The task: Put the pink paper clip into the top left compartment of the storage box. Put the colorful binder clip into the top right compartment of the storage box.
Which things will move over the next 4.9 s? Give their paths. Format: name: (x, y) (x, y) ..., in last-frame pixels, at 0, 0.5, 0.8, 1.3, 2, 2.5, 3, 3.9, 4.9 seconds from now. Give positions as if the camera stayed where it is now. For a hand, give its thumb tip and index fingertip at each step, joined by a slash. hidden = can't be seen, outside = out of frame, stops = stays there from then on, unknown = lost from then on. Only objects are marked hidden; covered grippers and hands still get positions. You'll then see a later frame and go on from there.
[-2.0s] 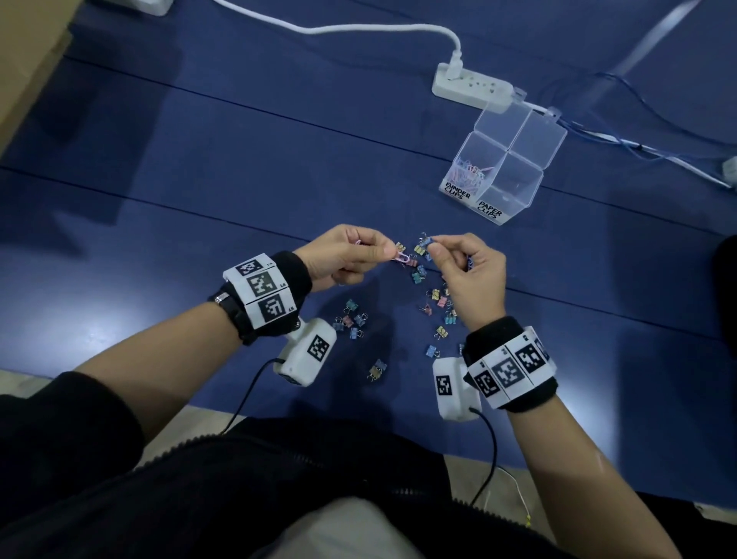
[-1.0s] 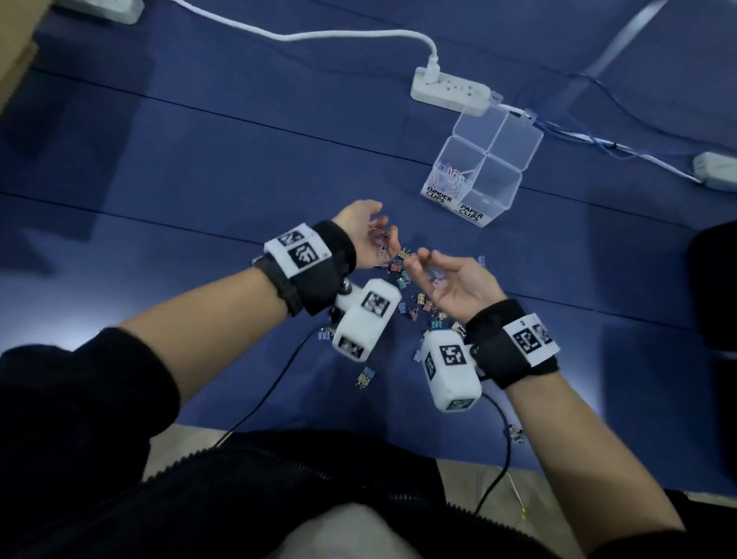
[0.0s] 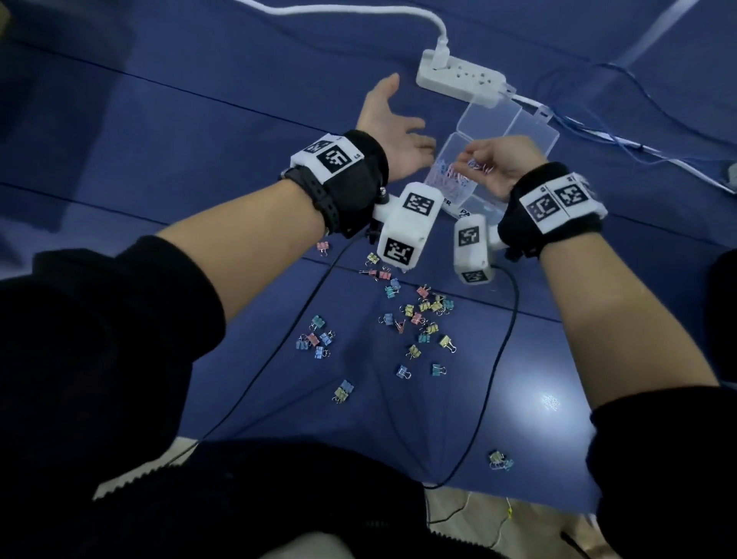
colorful binder clips: (417, 309) (417, 309) (417, 309) (417, 309) (417, 309) (417, 309) (403, 308) (398, 294) (402, 304)
yellow and blue binder clip cluster: (500, 460) (500, 460) (500, 460) (500, 460) (499, 459) (425, 350) hidden hidden hidden
yellow and blue binder clip pair: (343, 392) (343, 392) (343, 392) (343, 392) (343, 392) (375, 350) hidden hidden hidden
left hand: (408, 79)/(428, 133) (324, 239)/(336, 208) (326, 261)/(349, 236) (347, 321)/(367, 297) (321, 412)/(337, 317) (361, 352)/(372, 316) (403, 386)/(427, 355) (435, 341)/(443, 323) (339, 318)/(351, 299)
right hand: (477, 162)/(467, 151) (460, 148)/(452, 154) (517, 216)/(512, 180) (455, 297)/(443, 268) (496, 478)/(512, 436) (443, 372)/(450, 337) (431, 378)/(432, 347) (436, 346)/(441, 344) (419, 368)/(444, 314)

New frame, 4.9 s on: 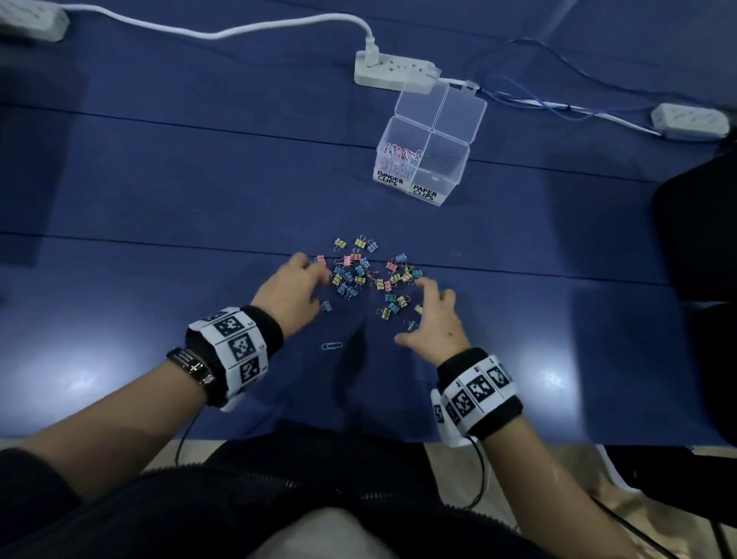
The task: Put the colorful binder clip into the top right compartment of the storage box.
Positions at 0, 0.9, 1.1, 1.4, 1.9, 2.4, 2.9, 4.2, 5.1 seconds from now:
colorful binder clips: (371, 277) (378, 268) (377, 270) (378, 283) (378, 283) (378, 283) (378, 283) (374, 287) (457, 141)
small bunch of binder clips: hidden hidden hidden (417, 272) (448, 153) (443, 173) (443, 173) (443, 173) hidden
handful of binder clips: hidden hidden hidden (358, 262) (354, 256) (379, 198) (457, 140) hidden hidden
handful of binder clips: hidden hidden hidden hidden hidden hidden hidden (335, 288) (367, 301)
left hand: (316, 301)/(325, 282) (362, 275)/(369, 251) (353, 262)/(365, 256) (354, 267)/(364, 255) (351, 261)/(358, 251) (376, 210)/(385, 202) (452, 153)/(457, 141) (371, 265)/(377, 226) (359, 300)/(364, 299)
right hand: (399, 335)/(414, 282) (387, 277)/(378, 253) (397, 275)/(381, 263) (415, 271)/(407, 269) (447, 158)/(449, 153) (464, 152)/(448, 143) (387, 325)/(383, 249) (403, 315)/(385, 295) (453, 148)/(444, 136)

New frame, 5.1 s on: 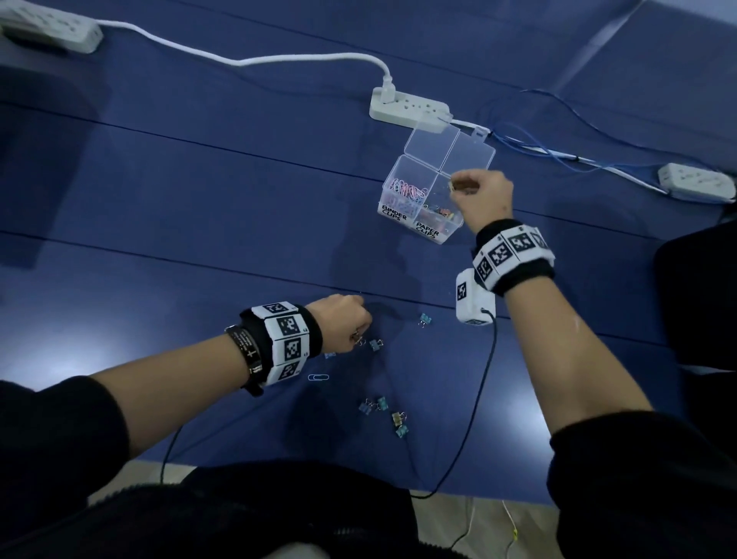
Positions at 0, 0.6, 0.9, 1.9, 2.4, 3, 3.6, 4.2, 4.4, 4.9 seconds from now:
colorful binder clips: (463, 186) (441, 214) stops
handful of binder clips: (359, 334) (370, 294) (424, 204) hidden hidden hidden hidden hidden hidden hidden
few blue binder clips: hidden hidden hidden hidden (400, 335) (407, 347) (439, 326) (459, 180) (454, 185) hidden
few blue binder clips: hidden (322, 339) (322, 339) (322, 339) (332, 352) (362, 356) (392, 360) (387, 336) (385, 328) (380, 309)
left hand: (351, 333)/(357, 332) (367, 305)/(372, 301) (423, 218)/(423, 212) (446, 214)/(449, 212) (329, 369)/(341, 320) (379, 386)/(396, 337) (386, 351)/(394, 353) (404, 397)/(414, 360) (387, 375)/(410, 367) (371, 324)/(378, 325)
right hand: (458, 192)/(451, 179) (438, 261)/(424, 235) (400, 450)/(379, 378) (379, 418)/(367, 334) (404, 353)/(403, 306) (418, 355)/(396, 339) (432, 333)/(430, 322) (450, 191)/(456, 180) (448, 190)/(449, 181) (458, 199)/(440, 182)

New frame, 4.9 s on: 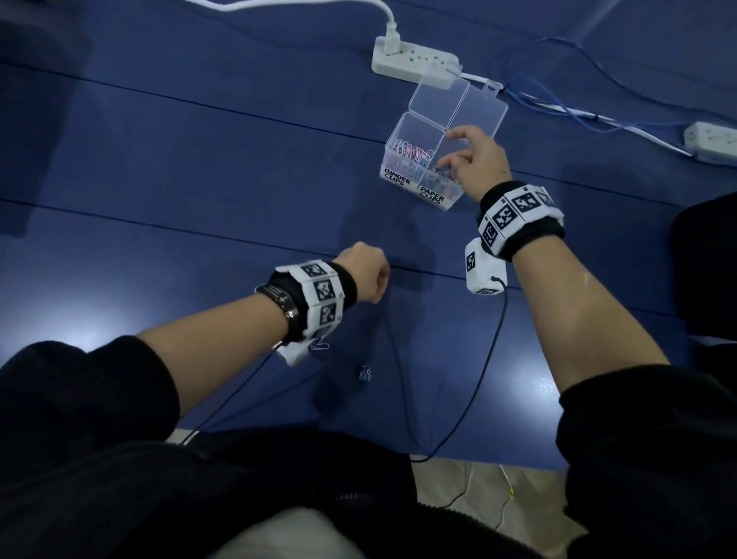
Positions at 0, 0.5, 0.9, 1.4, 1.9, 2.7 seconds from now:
few blue binder clips: (381, 278) (385, 201) hidden hidden hidden hidden
blue binder clip: (364, 373) (364, 373) (364, 373) (391, 337) hidden hidden
left hand: (372, 294)/(379, 294) (392, 209)/(396, 202) (464, 151)/(476, 152) (427, 178)/(463, 169) (315, 339)/(321, 341) (409, 134)/(416, 119)
right hand: (465, 161)/(446, 142) (438, 231)/(428, 227) (356, 389)/(350, 365) (381, 342)/(378, 336) (424, 256)/(424, 249) (437, 272)/(429, 267)

